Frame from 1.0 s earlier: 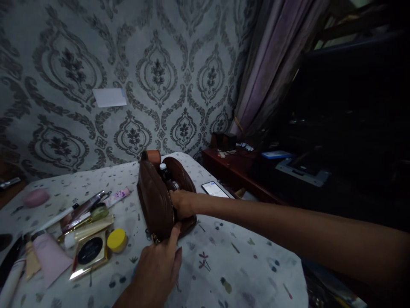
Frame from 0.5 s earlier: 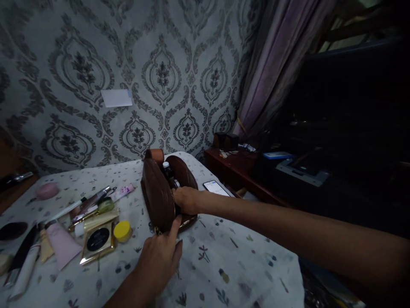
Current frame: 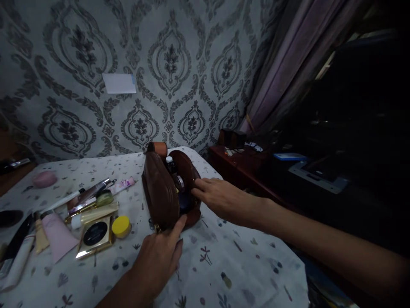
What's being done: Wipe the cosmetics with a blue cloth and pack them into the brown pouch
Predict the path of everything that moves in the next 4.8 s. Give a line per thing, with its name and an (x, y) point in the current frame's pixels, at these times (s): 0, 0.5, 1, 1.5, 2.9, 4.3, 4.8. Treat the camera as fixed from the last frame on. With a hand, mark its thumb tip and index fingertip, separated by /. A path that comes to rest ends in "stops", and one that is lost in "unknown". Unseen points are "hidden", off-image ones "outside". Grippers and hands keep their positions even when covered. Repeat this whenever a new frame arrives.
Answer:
gold square compact: (95, 234) (95, 234) (95, 234) (99, 231) (99, 258) (103, 253) (100, 253)
blue cloth: hidden hidden hidden (83, 268) (66, 270) (77, 282) (72, 278)
left hand: (178, 241)/(185, 217) (178, 242)/(186, 216) (157, 249)/(164, 224) (90, 228)/(95, 221) (76, 231)/(81, 226) (82, 234)/(94, 245) (80, 231)/(88, 245)
right hand: (209, 199)/(198, 199) (212, 200)/(196, 196) (196, 211)/(183, 201) (129, 243)/(128, 224) (102, 262)/(108, 229) (102, 258)/(110, 248) (97, 266)/(110, 251)

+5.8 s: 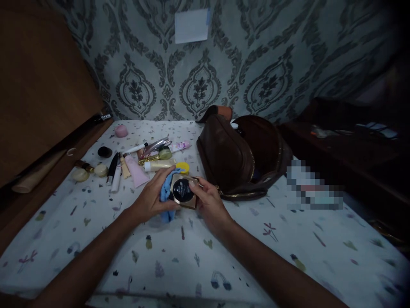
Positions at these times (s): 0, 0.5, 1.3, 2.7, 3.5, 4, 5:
gold square compact: (183, 191) (180, 189) (177, 181) (184, 181) (187, 188) (187, 181) (191, 179)
blue cloth: (168, 195) (162, 193) (160, 189) (180, 185) (172, 190) stops
left hand: (181, 205)/(178, 166) (173, 185)/(172, 173) (166, 174)/(166, 168) (177, 195)/(190, 186) (170, 182)/(179, 166) (171, 184)/(180, 170) (172, 186)/(182, 175)
right hand: (188, 181)/(185, 178) (184, 186)/(181, 178) (189, 182)/(190, 181) (192, 189)/(182, 182) (193, 191)/(182, 184) (198, 180)/(187, 178) (204, 176)/(189, 173)

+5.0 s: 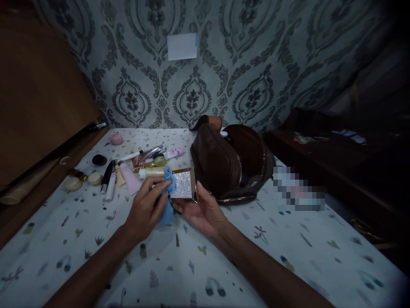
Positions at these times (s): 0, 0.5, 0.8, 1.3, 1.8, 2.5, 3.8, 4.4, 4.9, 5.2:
gold square compact: (183, 185) (185, 182) (188, 191) (191, 189) (186, 187) (230, 156) (261, 149) (252, 154) (247, 157) (246, 155)
blue cloth: (168, 197) (180, 197) (172, 199) (168, 213) (167, 218) (204, 180) hidden hidden hidden hidden
left hand: (166, 192)/(174, 182) (178, 208)/(187, 201) (165, 195)/(173, 190) (172, 195)/(175, 189) (175, 198)/(171, 184) (213, 184)/(211, 166) (241, 197)/(239, 193) (242, 198)/(239, 192) (243, 199)/(262, 184) (240, 199)/(262, 184)
right hand: (196, 182)/(182, 179) (191, 183)/(183, 180) (190, 181)/(183, 179) (197, 174)/(184, 177) (180, 194)/(196, 167) (220, 183)/(217, 134) (270, 168)/(255, 151) (263, 170)/(243, 155) (259, 169)/(238, 156) (250, 161)/(235, 154)

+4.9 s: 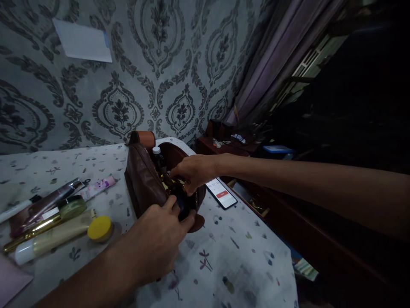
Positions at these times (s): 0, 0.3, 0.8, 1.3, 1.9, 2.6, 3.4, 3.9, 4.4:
blue cloth: hidden hidden hidden hidden hidden hidden hidden (153, 273) (123, 272)
brown leather pouch: (163, 182) (162, 182) (163, 181) (163, 181) (163, 182) (163, 186) (166, 189) stops
left hand: (178, 242)/(194, 212) (176, 241)/(194, 212) (174, 241)/(192, 212) (173, 240)/(191, 213) (175, 241)/(192, 213) (163, 230)/(175, 220) (161, 233)/(172, 220) (137, 264)/(154, 245) (114, 293)/(124, 281)
right hand: (189, 195)/(171, 180) (181, 188)/(168, 178) (191, 191)/(168, 171) (194, 201)/(172, 173) (193, 200)/(182, 183) (191, 186)/(183, 185) (199, 212)/(192, 211) (209, 241)/(190, 232) (134, 290)/(120, 257)

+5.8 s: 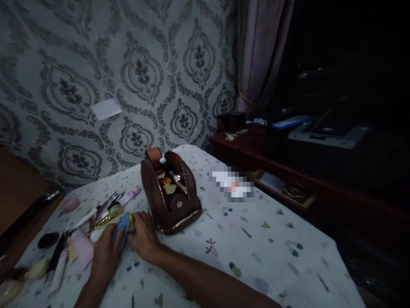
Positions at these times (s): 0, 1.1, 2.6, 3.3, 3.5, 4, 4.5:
blue cloth: (122, 229) (107, 219) (100, 234) (106, 277) (107, 273) (113, 286) (97, 292)
shiny mauve tube with silver cap: (106, 206) (107, 203) (104, 216) (117, 250) (113, 252) (109, 258) (105, 265)
left hand: (125, 228)/(123, 227) (98, 213)/(101, 209) (93, 230)/(99, 216) (89, 289)/(109, 254) (89, 281)/(109, 253) (113, 257)/(117, 241) (95, 289)/(93, 258)
right hand: (131, 234)/(129, 221) (131, 232)/(128, 215) (132, 231)/(129, 213) (132, 244)/(120, 226) (124, 253)/(116, 238) (116, 253)/(118, 248) (115, 269)/(109, 257)

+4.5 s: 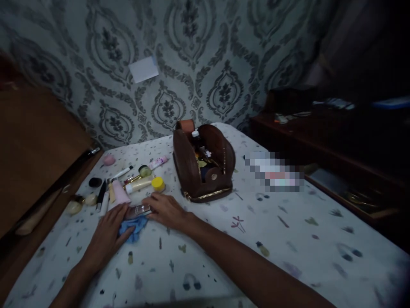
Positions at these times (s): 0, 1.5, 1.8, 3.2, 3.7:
blue cloth: (133, 228) (141, 193) (137, 192) hidden hidden
shiny mauve tube with silver cap: (137, 211) (149, 194) (141, 210) (146, 218) (145, 214)
left hand: (131, 225)/(130, 204) (147, 198)/(149, 192) (141, 192)/(144, 194) unknown
right hand: (147, 216)/(143, 206) (149, 191)/(151, 183) (138, 205)/(138, 196) (131, 227)/(146, 224) (135, 214)/(144, 219)

